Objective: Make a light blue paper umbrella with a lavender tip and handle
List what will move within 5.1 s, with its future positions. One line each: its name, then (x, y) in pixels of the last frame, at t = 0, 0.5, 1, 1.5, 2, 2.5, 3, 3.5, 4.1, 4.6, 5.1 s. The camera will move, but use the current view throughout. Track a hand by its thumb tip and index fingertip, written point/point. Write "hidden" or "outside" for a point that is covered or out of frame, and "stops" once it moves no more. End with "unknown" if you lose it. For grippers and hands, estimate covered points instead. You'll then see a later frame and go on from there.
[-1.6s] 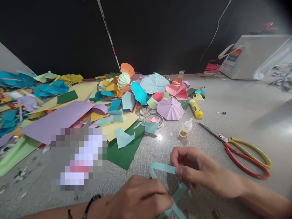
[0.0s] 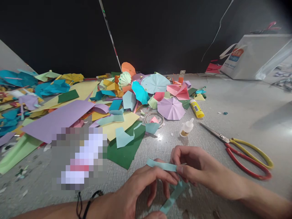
light blue paper strip: (164, 166) (165, 168) (165, 169) (164, 169) (166, 170) (165, 175) (173, 151) (190, 131) (180, 147) (172, 151) (168, 151)
left hand: outside/(176, 188) outside/(178, 188) outside/(178, 187) outside/(177, 189) outside/(177, 188) outside/(178, 211) outside stops
right hand: (171, 168)/(181, 171) (174, 173)/(177, 173) (173, 181)/(179, 177) (171, 180)/(179, 178) (172, 181)/(179, 175) (172, 195)/(185, 206) (181, 156)/(195, 184) (201, 149)/(205, 171) (186, 157)/(200, 175) (181, 157)/(193, 169) (183, 152)/(189, 170)

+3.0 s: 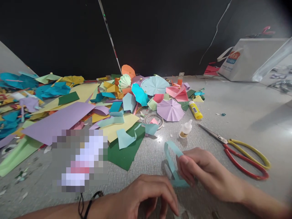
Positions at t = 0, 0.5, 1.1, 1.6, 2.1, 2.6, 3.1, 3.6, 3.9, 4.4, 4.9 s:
light blue paper strip: (172, 152) (188, 132) (179, 148) (171, 151) (168, 152) (167, 153) (169, 157) (173, 168) (171, 165) (171, 168) (177, 170)
left hand: outside outside outside outside outside (170, 203)/(173, 211) (170, 201)/(173, 209) (172, 202)/(173, 211) (172, 201)/(174, 209) (155, 168)/(162, 165) (162, 188)/(176, 176)
right hand: (180, 157)/(194, 185) (199, 149)/(204, 171) (184, 157)/(198, 176) (180, 157)/(191, 169) (181, 153)/(188, 170) (178, 150)/(174, 137) (176, 152)/(171, 154) (179, 154)/(168, 156) (182, 156)/(174, 151) (182, 155)/(176, 153) (179, 157)/(177, 155)

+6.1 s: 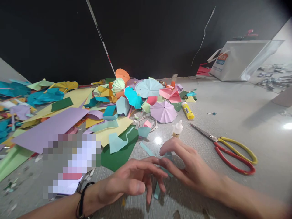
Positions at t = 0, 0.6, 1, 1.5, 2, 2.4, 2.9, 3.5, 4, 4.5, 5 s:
light blue paper strip: (167, 170) (168, 167) (162, 170) (164, 176) (166, 184) (164, 176) (163, 178) (161, 179) (171, 171) (170, 193) (170, 191)
left hand: (146, 194)/(168, 177) (148, 192)/(168, 173) (157, 175)/(160, 171) (158, 174)/(159, 174) (159, 173)/(163, 178) (158, 172)/(161, 166) (156, 173)/(155, 178) (155, 176)/(151, 166) (148, 177)/(149, 162) (158, 197)/(153, 183) (158, 184)/(155, 180)
right hand: (165, 159)/(163, 158) (176, 158)/(166, 156) (169, 168)/(163, 166) (170, 159)/(163, 160) (171, 170)/(161, 173) (168, 165)/(163, 168) (167, 162)/(162, 162) (168, 159)/(163, 160) (174, 147)/(167, 149) (163, 154)/(158, 145) (162, 159)/(156, 152)

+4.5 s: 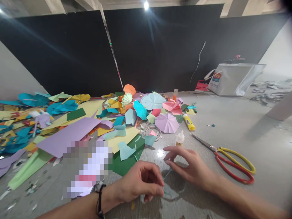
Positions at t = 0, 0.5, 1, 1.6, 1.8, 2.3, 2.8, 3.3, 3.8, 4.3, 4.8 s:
light blue paper strip: (176, 193) (176, 192) (175, 188) (172, 170) (176, 171) (169, 177) (164, 163) (166, 156) (159, 150) (158, 151) (163, 176)
left hand: (165, 195)/(160, 186) (165, 185)/(162, 183) (166, 198)/(161, 186) (166, 193)/(165, 180) (166, 194)/(164, 179) (165, 189)/(160, 179) (164, 191)/(160, 182) (161, 170)/(163, 179) (164, 176)/(163, 182) (159, 166)/(160, 172) (162, 167)/(159, 177)
right hand: (168, 160)/(164, 152) (168, 164)/(163, 158) (168, 166)/(163, 164) (171, 173)/(165, 172) (171, 173)/(165, 172) (171, 184)/(164, 178) (171, 163)/(168, 163) (176, 154)/(172, 153) (171, 161)/(166, 156) (170, 160)/(168, 152) (168, 197)/(172, 188)

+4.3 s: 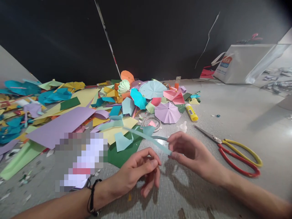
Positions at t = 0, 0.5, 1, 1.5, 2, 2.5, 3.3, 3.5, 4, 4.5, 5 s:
light blue paper strip: (157, 144) (162, 171) (160, 180) (167, 191) (159, 200) (161, 198) (138, 207) (137, 207) (139, 200) (142, 204) (142, 204)
light blue and lavender pleated paper canopy: (167, 113) (167, 113) (167, 113) (167, 113) (167, 113) (167, 113) (174, 98) (181, 96) (208, 112) (185, 175) (176, 175)
small rolled lavender paper tip: hidden hidden hidden hidden hidden hidden hidden (159, 162) (159, 156) (162, 162) (166, 168)
left hand: (158, 160)/(159, 166) (161, 161)/(157, 171) (162, 171)/(156, 180) (126, 131)/(125, 140) (150, 149)/(155, 146) (147, 148)/(151, 145) (156, 174)/(166, 168) (157, 176)/(168, 172) (152, 162)/(164, 165) (150, 186)/(168, 195) (161, 169)/(169, 169)
right hand: (170, 153)/(168, 145) (166, 193)/(171, 182) (165, 192)/(173, 188) (163, 178)/(170, 183) (176, 147)/(177, 150) (169, 121)/(166, 105) (176, 95)/(178, 91) (187, 88)/(189, 88) (239, 90)/(229, 89) (208, 160)/(200, 150) (183, 139)/(185, 127)

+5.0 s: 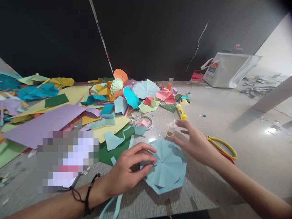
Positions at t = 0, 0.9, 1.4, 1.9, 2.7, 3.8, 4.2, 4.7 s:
small white glue bottle: (171, 129) (179, 140) (163, 139) (162, 144) (164, 143) (166, 139) (167, 142) (165, 143)
small rolled lavender paper tip: (155, 163) (149, 160) (151, 163) (151, 165) (152, 167) (153, 167) (153, 168) (150, 168)
left hand: (150, 165)/(158, 164) (147, 163)/(150, 156) (150, 165)/(151, 153) (151, 166)/(150, 153) (152, 169)/(150, 156) (153, 170)/(151, 157) (152, 171)/(151, 158) (152, 173)/(152, 166)
right hand: (172, 136)/(175, 125) (176, 134)/(174, 145) (156, 132)/(161, 146) (154, 139)/(158, 151) (160, 130)/(173, 151) (161, 126)/(173, 149) (164, 129)/(173, 151) (162, 132)/(171, 153)

